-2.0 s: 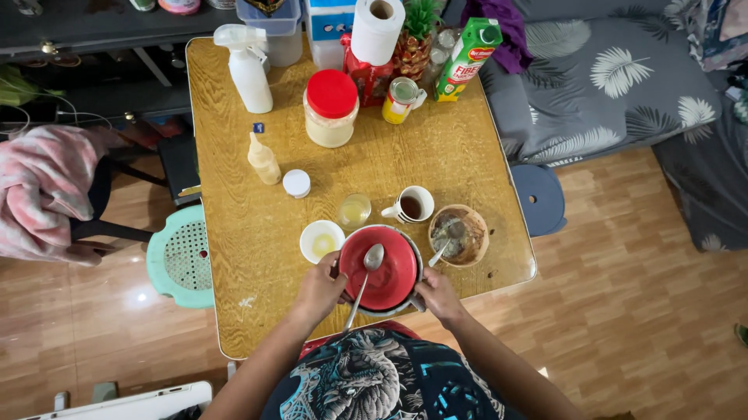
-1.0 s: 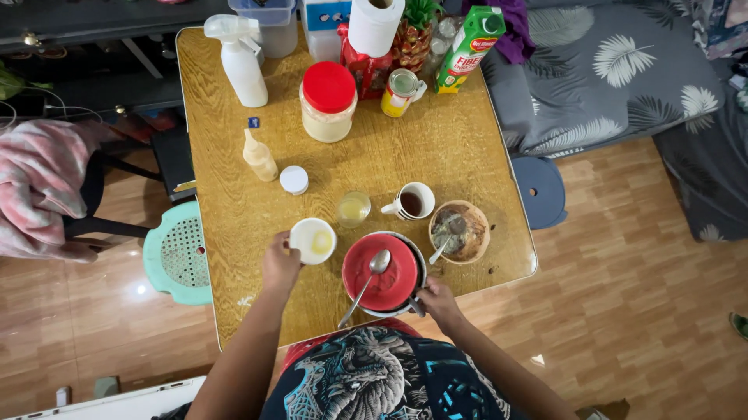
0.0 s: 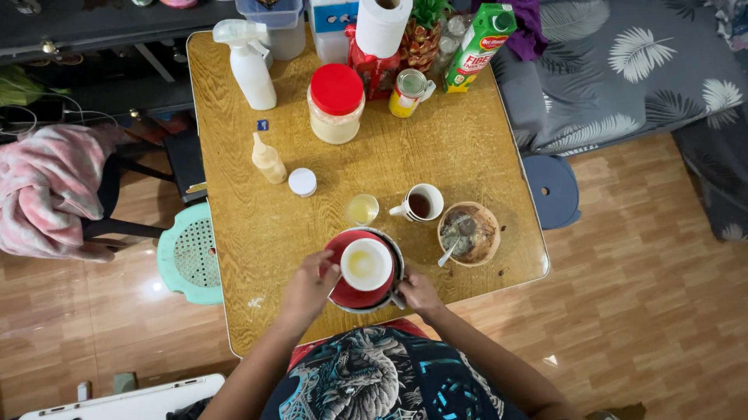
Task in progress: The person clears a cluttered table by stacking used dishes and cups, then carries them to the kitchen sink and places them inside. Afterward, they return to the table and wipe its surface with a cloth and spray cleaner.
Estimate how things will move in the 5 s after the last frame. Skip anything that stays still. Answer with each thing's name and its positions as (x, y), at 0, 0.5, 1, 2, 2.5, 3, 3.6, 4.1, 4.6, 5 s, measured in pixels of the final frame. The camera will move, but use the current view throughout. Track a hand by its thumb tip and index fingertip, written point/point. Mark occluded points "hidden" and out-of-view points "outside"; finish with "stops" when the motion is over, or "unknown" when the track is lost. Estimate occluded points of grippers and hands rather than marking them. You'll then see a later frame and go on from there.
stack of bowls with red bowl and spoons: (362, 272) (339, 279) (329, 278) (322, 277) (312, 274) (306, 272) (304, 274) (304, 269) (290, 265) (254, 304)
small white bowl: (366, 265) (343, 273) (336, 273) (327, 270) (316, 268) (310, 267) (309, 270) (308, 265) (292, 258) (252, 289)
clear drinking glass: (361, 210) (361, 210) (361, 210) (367, 208) (370, 230) (375, 236) (374, 230) (381, 241) (381, 252) (337, 278)
white mug with black stripes: (422, 203) (422, 203) (422, 203) (422, 203) (422, 203) (422, 203) (422, 205) (416, 199) (394, 191) (287, 221)
left hand: (339, 270)/(334, 255) (305, 294)/(317, 272) (306, 295)/(305, 292) (303, 296)/(301, 294) (291, 296)/(289, 295) (285, 293)/(285, 293) (283, 296)/(283, 295) (282, 291)/(282, 291) (270, 292)/(269, 293) (244, 336)/(244, 343)
right hand: (393, 283)/(392, 277) (375, 281)/(373, 282) (367, 272)/(370, 263) (345, 224)/(374, 191) (350, 241)/(369, 213) (359, 245)/(378, 217) (362, 238)/(381, 211) (365, 251)/(382, 224) (371, 272)/(376, 236) (350, 309)/(325, 260)

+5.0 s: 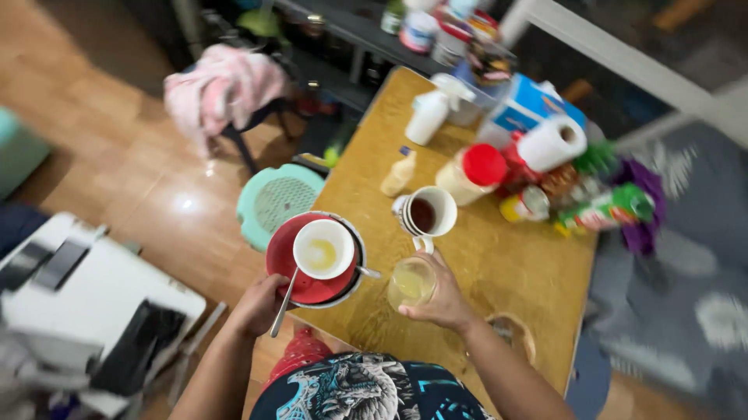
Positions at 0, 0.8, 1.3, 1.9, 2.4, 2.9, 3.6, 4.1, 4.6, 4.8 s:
stack of bowls with red bowl and spoons: (314, 260) (143, 299) outside outside outside outside outside outside outside outside
small white bowl: (323, 249) (136, 278) outside outside outside outside outside outside outside outside
clear drinking glass: (411, 282) (185, 259) (3, 202) outside outside outside outside outside outside outside
white mug with black stripes: (428, 212) (73, 188) outside outside outside outside outside outside outside outside
left hand: (290, 277)/(285, 282) (127, 331)/(129, 324) outside outside outside outside outside outside outside outside
right hand: (399, 314)/(407, 265) (193, 303)/(161, 248) (12, 244)/outside outside outside outside outside outside outside outside

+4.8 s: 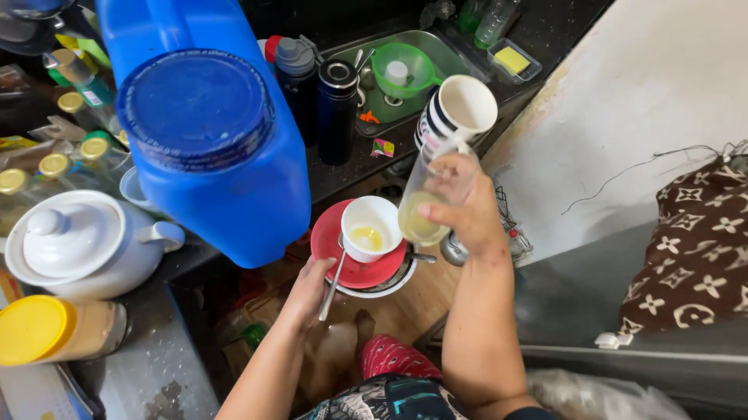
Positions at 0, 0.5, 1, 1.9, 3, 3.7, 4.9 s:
stack of bowls with red bowl and spoons: (361, 250) (387, 181) (397, 142) (382, 103) (383, 119) (384, 117) (391, 98)
small white bowl: (372, 228) (400, 168) (402, 128) (379, 94) (383, 115) (386, 112) (403, 76)
clear drinking glass: (435, 196) (457, 133) (479, 106) (460, 57) (434, 62) (430, 68) (388, 71)
white mug with black stripes: (457, 114) (480, 59) (488, 37) (456, 3) (437, 14) (431, 26) (396, 31)
left hand: (334, 259)/(334, 253) (365, 184)/(364, 185) (377, 143)/(373, 145) (376, 111)/(372, 118) (376, 130)/(371, 133) (379, 129)/(367, 134) (409, 70)/(387, 56)
right hand: (413, 209)/(431, 165) (438, 148)/(454, 112) (464, 129)/(473, 93) (454, 74)/(451, 49) (429, 73)/(429, 51) (426, 82)/(424, 60) (401, 90)/(393, 67)

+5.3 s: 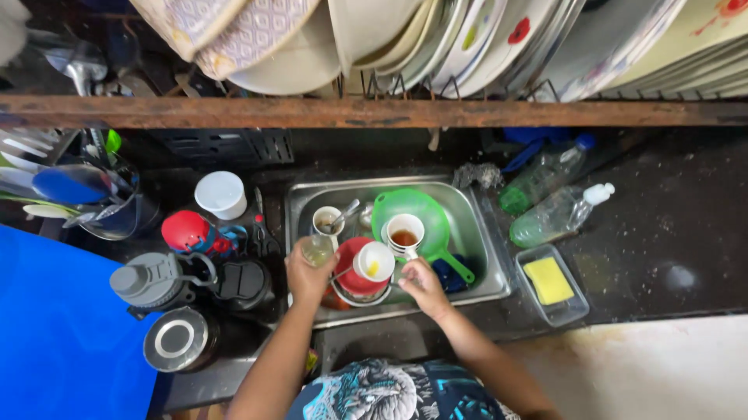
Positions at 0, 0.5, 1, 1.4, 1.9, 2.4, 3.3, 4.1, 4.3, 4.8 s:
white mug with black stripes: (404, 233) (415, 237) (434, 227) (429, 229) (426, 241) (419, 244) stops
left hand: (338, 257)/(310, 240) (335, 254)/(310, 240) (336, 258)/(312, 251) (336, 260)/(307, 246) (337, 258)/(309, 239) (337, 262)/(313, 238) (295, 386)/(282, 349) outside outside outside
right hand: (398, 281)/(402, 271) (413, 277)/(417, 275) (418, 250)/(422, 248) (414, 246)/(417, 245) (392, 267)/(397, 255) (362, 288)/(359, 272) (320, 369)/(305, 343) outside outside outside

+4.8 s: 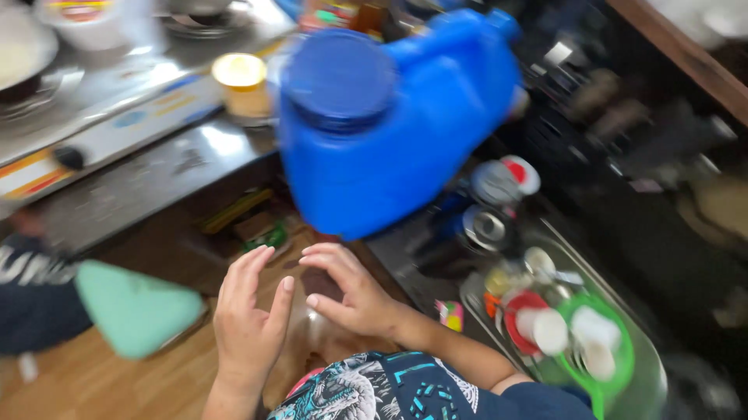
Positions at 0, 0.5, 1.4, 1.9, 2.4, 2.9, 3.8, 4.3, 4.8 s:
blue cloth: outside outside outside outside outside (696, 369) (532, 345) (263, 315) (8, 366)
left hand: (286, 280)/(272, 251) (468, 307)/(474, 281) (601, 376)/(608, 356) (589, 347)/(592, 330) (614, 351)/(622, 344) (666, 347)/(644, 337) (477, 377)/(481, 337) (260, 329)/(252, 302) (61, 370)/(48, 366)
right hand: (310, 298)/(301, 263) (474, 318)/(485, 292) (701, 401)/(715, 399) outside outside (677, 377)/(723, 381) (521, 350)/(512, 320) (288, 314)/(282, 265) (54, 303)/(36, 290)

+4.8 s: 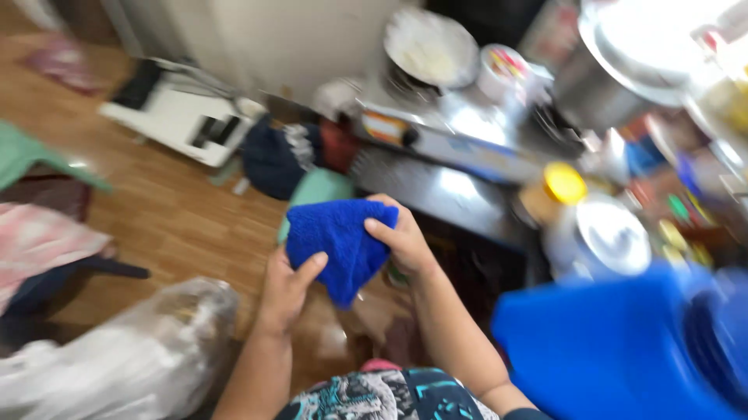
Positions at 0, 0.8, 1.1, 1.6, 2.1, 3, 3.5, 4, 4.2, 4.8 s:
blue cloth: (339, 243) (169, 179) (147, 133) (114, 67) outside outside outside outside outside outside
left hand: (323, 254)/(318, 243) (182, 204)/(178, 204) (158, 152)/(151, 162) (122, 59)/(136, 89) (39, 101)/(46, 113) outside outside outside outside outside
right hand: (365, 222)/(363, 205) (196, 159)/(203, 162) (165, 126)/(148, 110) (139, 107)/(107, 59) (32, 114)/(12, 88) outside outside outside outside outside

